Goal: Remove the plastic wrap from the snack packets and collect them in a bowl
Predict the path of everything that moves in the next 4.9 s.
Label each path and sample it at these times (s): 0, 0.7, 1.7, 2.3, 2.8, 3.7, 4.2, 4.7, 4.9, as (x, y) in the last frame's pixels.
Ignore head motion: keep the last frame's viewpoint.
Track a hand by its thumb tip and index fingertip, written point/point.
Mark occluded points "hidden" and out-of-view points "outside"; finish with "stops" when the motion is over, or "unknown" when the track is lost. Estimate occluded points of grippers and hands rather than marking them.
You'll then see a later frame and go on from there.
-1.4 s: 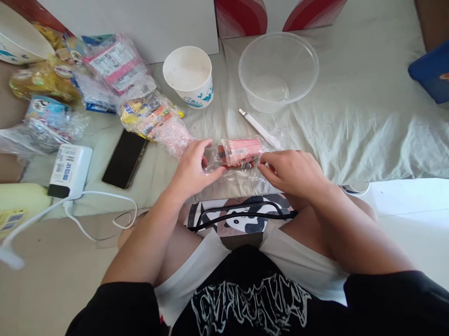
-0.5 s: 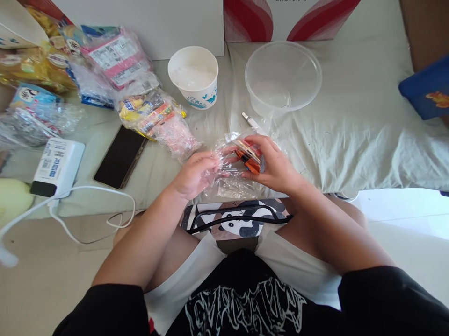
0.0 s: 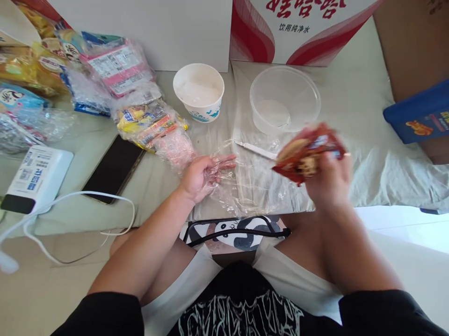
bunch of snack packets with red-brown cookie packet: (264, 145) (279, 108) stops
clear plastic wrap: (249, 182) (243, 181) (251, 178) (255, 187) (257, 188) (257, 187) (248, 201) (263, 175) (253, 170)
left hand: (219, 164)/(232, 162) (220, 168)/(229, 171) (227, 201)/(234, 200) (216, 181)/(216, 186) (222, 202)/(218, 204) (220, 182)/(221, 184) (215, 181)/(209, 164) (255, 173)/(251, 168) (241, 163)/(236, 163)

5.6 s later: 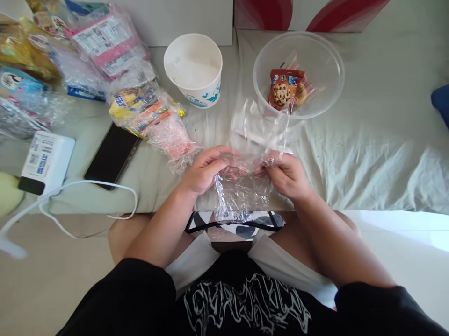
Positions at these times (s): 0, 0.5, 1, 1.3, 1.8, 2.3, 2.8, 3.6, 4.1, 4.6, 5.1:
clear plastic wrap: (249, 168) (248, 188) (251, 168) (252, 167) (249, 163) (250, 169) (254, 153) (248, 157) (259, 156) (190, 28) hidden
left hand: (234, 161)/(239, 157) (227, 159)/(226, 168) (229, 156)/(216, 143) (242, 169)/(238, 150) (240, 165)/(241, 157) (223, 153)/(225, 164) (235, 168)/(226, 156) (247, 165)/(246, 164) (242, 161)/(236, 158) (237, 175)/(235, 178) (235, 179)/(234, 182)
right hand: (258, 162)/(253, 171) (275, 160)/(259, 172) (259, 159)/(271, 138) (262, 160)/(277, 124) (251, 164)/(257, 167) (273, 156)/(269, 170) (266, 156)/(271, 140) (251, 163)/(252, 156) (253, 160)/(266, 162) (203, 60)/(196, 43) unknown

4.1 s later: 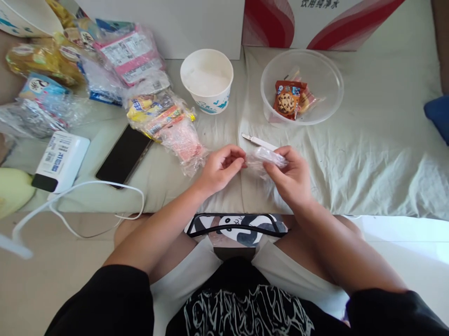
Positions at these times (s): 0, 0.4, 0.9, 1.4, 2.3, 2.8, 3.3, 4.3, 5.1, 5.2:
clear plastic wrap: (267, 158) (210, 44) hidden hidden hidden hidden hidden hidden hidden hidden
bunch of pink snack packets: (184, 141) (184, 141) (184, 141) (184, 141) (186, 145) (198, 149) (263, 139) (242, 151) (218, 129) (217, 129)
clear plastic wrap: (187, 147) (187, 147) (187, 147) (187, 147) (190, 151) (199, 153) (264, 139) (242, 151) (218, 129) (217, 129)
left hand: (250, 162)/(244, 159) (245, 176)/(243, 179) (244, 180)/(242, 183) (246, 183)/(247, 187) (248, 203)/(258, 198) (246, 201)/(251, 201) (251, 172)/(238, 184) (241, 165)/(231, 133) (219, 141)/(202, 114) (218, 140)/(200, 113)
right hand: (262, 161)/(273, 163) (219, 70)/(216, 56) unknown

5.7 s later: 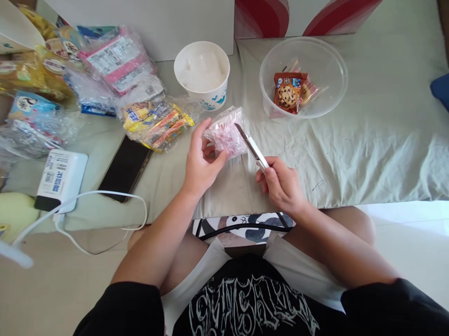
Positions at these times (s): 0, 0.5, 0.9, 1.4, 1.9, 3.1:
bunch of pink snack packets: (227, 133) (216, 127) (206, 126) (245, 161) (243, 167) (255, 151)
clear plastic wrap: (227, 133) (216, 127) (206, 126) (241, 158) (226, 159) (253, 169)
white utility knife: (255, 151) (244, 156) (268, 143) (275, 143) stops
left hand: (231, 153)/(209, 122) (222, 146)/(193, 112) (209, 140)/(181, 117) (234, 165)/(221, 145) (213, 152)/(205, 129) (218, 176)/(217, 181)
right hand: (261, 166)/(256, 171) (254, 171)/(250, 180) (279, 154)/(272, 151) (267, 167)/(261, 152) (267, 171)/(256, 163) (300, 162)/(293, 165)

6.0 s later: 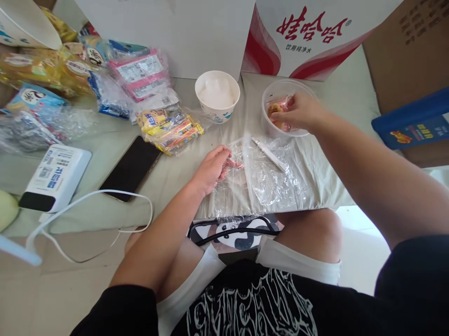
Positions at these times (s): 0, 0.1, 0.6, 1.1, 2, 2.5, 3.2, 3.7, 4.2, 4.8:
bunch of pink snack packets: (281, 110) (280, 110) (288, 100) (288, 104) (287, 112) stops
clear plastic wrap: (258, 179) (258, 179) (257, 180) (261, 178) (247, 180) (252, 168) (250, 168) (254, 172) (273, 209) (268, 172)
left hand: (231, 151)/(229, 157) (231, 151)/(229, 158) (231, 152)/(229, 159) (231, 151)/(229, 159) (222, 153)/(214, 156) (195, 125)/(198, 130) (209, 157)/(202, 147) (206, 153)/(199, 161) (230, 160)/(220, 169) (234, 147)/(236, 140)
right hand: (272, 114)/(285, 110) (271, 117)/(286, 111) (277, 108)/(290, 92) unknown

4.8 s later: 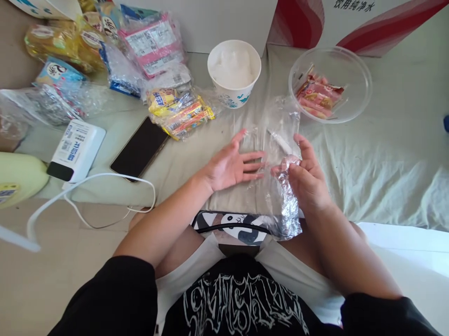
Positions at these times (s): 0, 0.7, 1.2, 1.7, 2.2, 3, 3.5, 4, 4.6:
clear plastic wrap: (281, 170) (272, 160) (267, 159) (263, 170) (271, 171) (266, 163) (266, 173) (278, 148) (270, 171)
left hand: (241, 135)/(248, 128) (259, 158)/(251, 151) (250, 171)/(253, 151) (246, 165)/(244, 166) (243, 142)/(244, 144) (255, 163)/(250, 159) (242, 150)/(238, 165) (258, 165)/(254, 151) (268, 168)/(262, 167)
right hand: (289, 163)/(288, 134) (285, 161)/(300, 140) (281, 170)/(282, 159) (288, 175)/(287, 179) (286, 168)/(295, 149) (274, 169)/(274, 165) (296, 161)/(286, 173) (284, 166)/(291, 171) (268, 172)/(274, 172)

